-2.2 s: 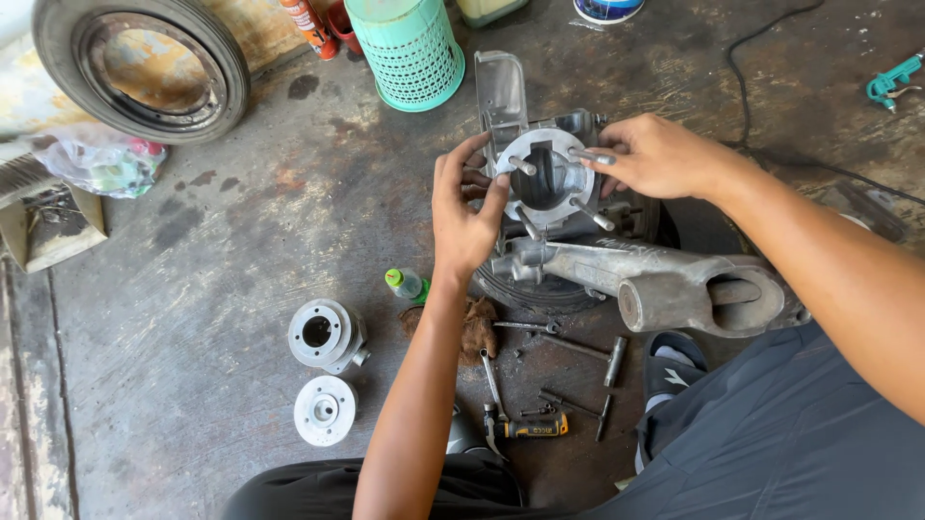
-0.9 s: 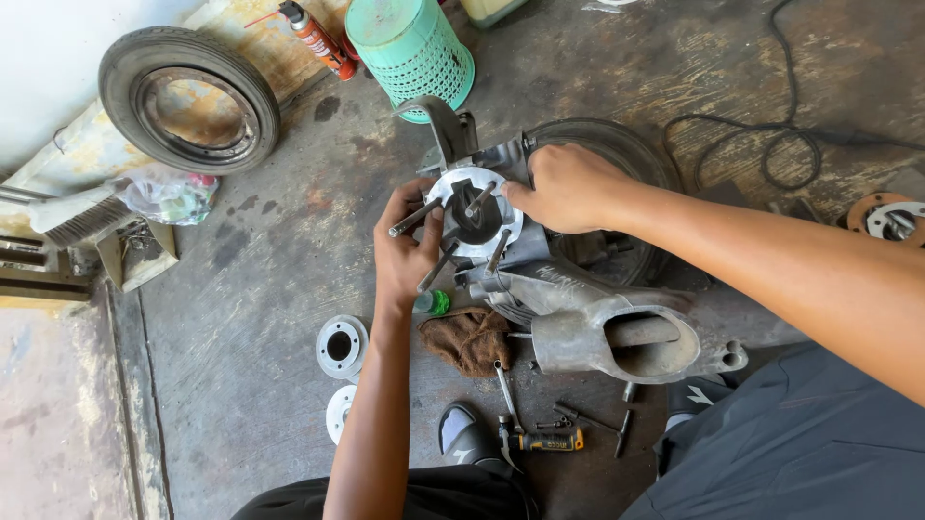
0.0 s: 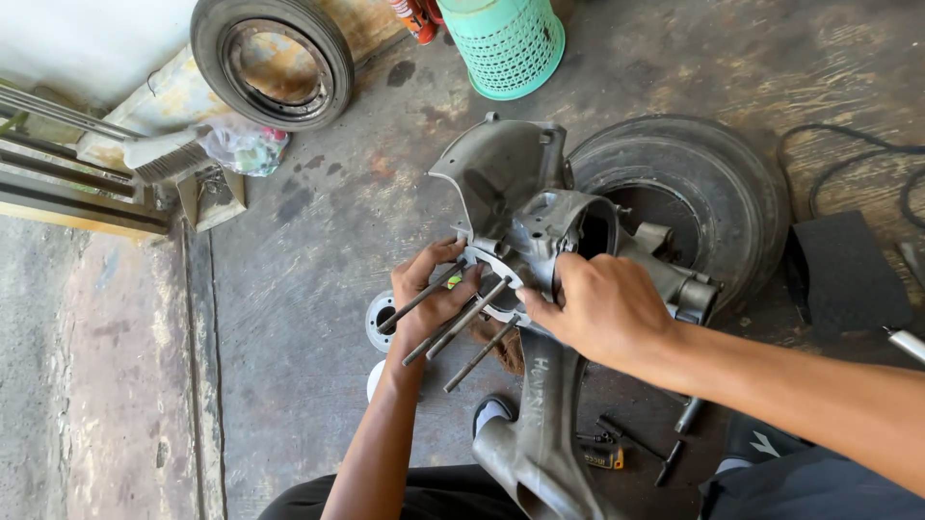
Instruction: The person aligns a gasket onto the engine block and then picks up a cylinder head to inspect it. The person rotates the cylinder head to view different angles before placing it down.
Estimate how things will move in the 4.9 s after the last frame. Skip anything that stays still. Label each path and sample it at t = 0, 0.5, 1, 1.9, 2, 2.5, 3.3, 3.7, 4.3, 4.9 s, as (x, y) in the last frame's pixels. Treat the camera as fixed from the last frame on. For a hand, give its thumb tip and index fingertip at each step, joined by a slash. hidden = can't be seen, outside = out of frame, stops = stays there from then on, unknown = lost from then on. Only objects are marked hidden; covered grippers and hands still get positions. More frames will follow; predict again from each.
silver ring-shaped metal gasket: (488, 285) (489, 292) (490, 290) (535, 261) (538, 266) (561, 277) (565, 268) stops
grey metal engine crankcase with studs: (546, 274) (544, 279) (546, 279) (572, 286) (578, 288) (594, 287) stops
left hand: (480, 265)/(464, 245) (479, 282)/(458, 259) (467, 281)/(457, 262) (502, 261)/(492, 238) (483, 254)/(495, 236) (528, 262)/(520, 255) (530, 248)/(525, 240) (529, 241)/(524, 233) (538, 247)/(527, 239) (542, 248)/(526, 239)
right hand: (530, 289)/(566, 307) (529, 303)/(571, 312) (535, 301)/(571, 311) (586, 252)/(617, 251) (590, 254)/(614, 256) (598, 268)/(631, 270) (584, 242)/(637, 255) (583, 234)/(643, 249) (585, 238)/(610, 187) (590, 234)/(607, 186)

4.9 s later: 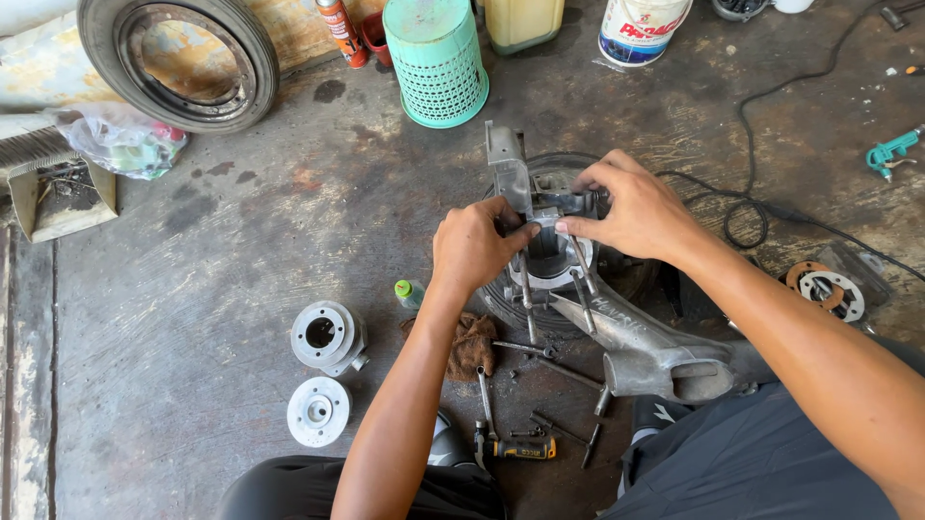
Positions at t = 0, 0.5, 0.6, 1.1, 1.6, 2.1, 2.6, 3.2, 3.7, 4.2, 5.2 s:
left hand: (531, 236)/(513, 230) (522, 234)/(516, 229) (525, 234)/(517, 229) (524, 234)/(522, 227) (521, 238)/(520, 229) (521, 239)/(518, 230) (492, 260)/(494, 249) (520, 287)/(507, 275) stops
right hand: (571, 226)/(581, 189) (568, 227)/(579, 193) (569, 228)/(580, 192) (571, 225)/(580, 191) (573, 226)/(581, 193) (604, 251)/(606, 232) (602, 258)/(600, 246) (604, 266)/(603, 261) stops

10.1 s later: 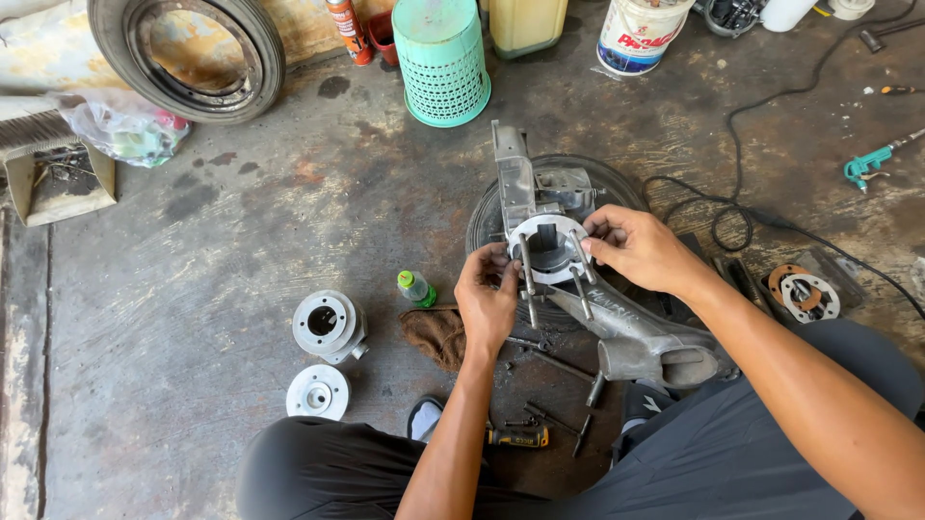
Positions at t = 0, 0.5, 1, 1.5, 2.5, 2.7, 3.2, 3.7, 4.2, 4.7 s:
silver ring-shaped metal gasket: (549, 248) (550, 259) (553, 265) (555, 266) (553, 280) (554, 281) (552, 284) (555, 284) (549, 274) (549, 275)
left hand: (516, 264)/(505, 247) (516, 271)/(514, 250) (523, 275)/(517, 243) (539, 287)/(517, 249) (544, 310)/(517, 262) (547, 312)/(519, 262) (549, 315)/(519, 268) (549, 315)/(520, 275) (560, 260)/(543, 236) (548, 345)/(506, 278)
right hand: (593, 248)/(586, 237) (591, 250)/(583, 242) (596, 246)/(577, 227) (576, 282)/(572, 235) (533, 259)/(530, 257) (533, 259)/(528, 255) (534, 264)/(530, 262) (542, 269)/(539, 264) (582, 262)/(570, 247) (587, 263)/(578, 254)

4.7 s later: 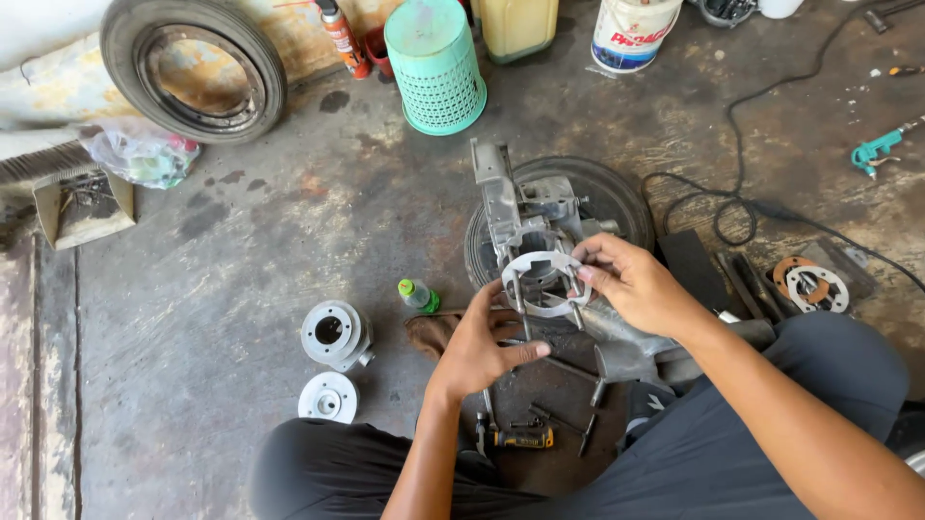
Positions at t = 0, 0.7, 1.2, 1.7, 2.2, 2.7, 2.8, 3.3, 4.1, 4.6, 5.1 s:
silver ring-shaped metal gasket: (546, 283) (549, 284) (544, 287) (549, 289) (556, 285) (557, 292) (555, 290) (553, 294) (550, 300) stops
left hand: (545, 355)/(504, 287) (515, 303)/(509, 284) (543, 322)/(512, 271) (545, 320)/(516, 281) (555, 274)/(551, 257) (559, 277)/(565, 264) (556, 275)/(552, 249) (549, 342)/(523, 320) (542, 319)/(516, 286) (546, 316)/(523, 288) (546, 324)/(521, 295)
right hand: (585, 269)/(575, 261) (586, 276)/(581, 264) (531, 269)/(527, 255) (537, 262)/(537, 265) (588, 269)/(579, 254) (593, 276)/(583, 264) (598, 276)/(585, 263) (598, 303)/(590, 300) (545, 287)/(532, 278) (538, 279)/(532, 278) (549, 289)/(538, 283)

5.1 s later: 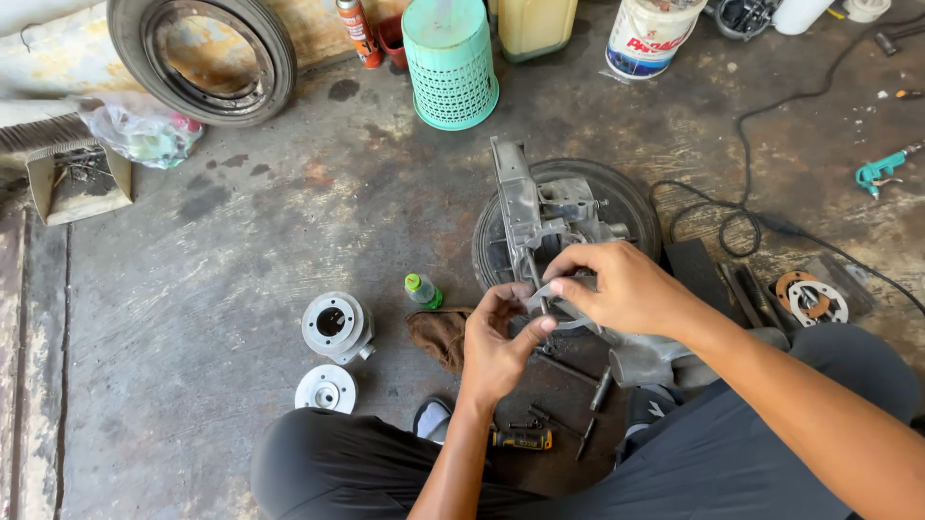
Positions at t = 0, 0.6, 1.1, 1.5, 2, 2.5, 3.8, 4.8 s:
left hand: (557, 321)/(532, 291) (553, 340)/(537, 318) (555, 340)/(541, 319) (544, 329)/(517, 298) (543, 306)/(534, 289) (543, 342)/(529, 317) (531, 317)/(525, 299) (532, 321)/(530, 319)
right hand: (562, 286)/(551, 279) (606, 308)/(598, 301) (605, 310)/(598, 306) (613, 304)/(605, 272) (588, 299)/(588, 273) (566, 340)/(557, 328) (607, 326)/(635, 283) (594, 311)/(595, 304)

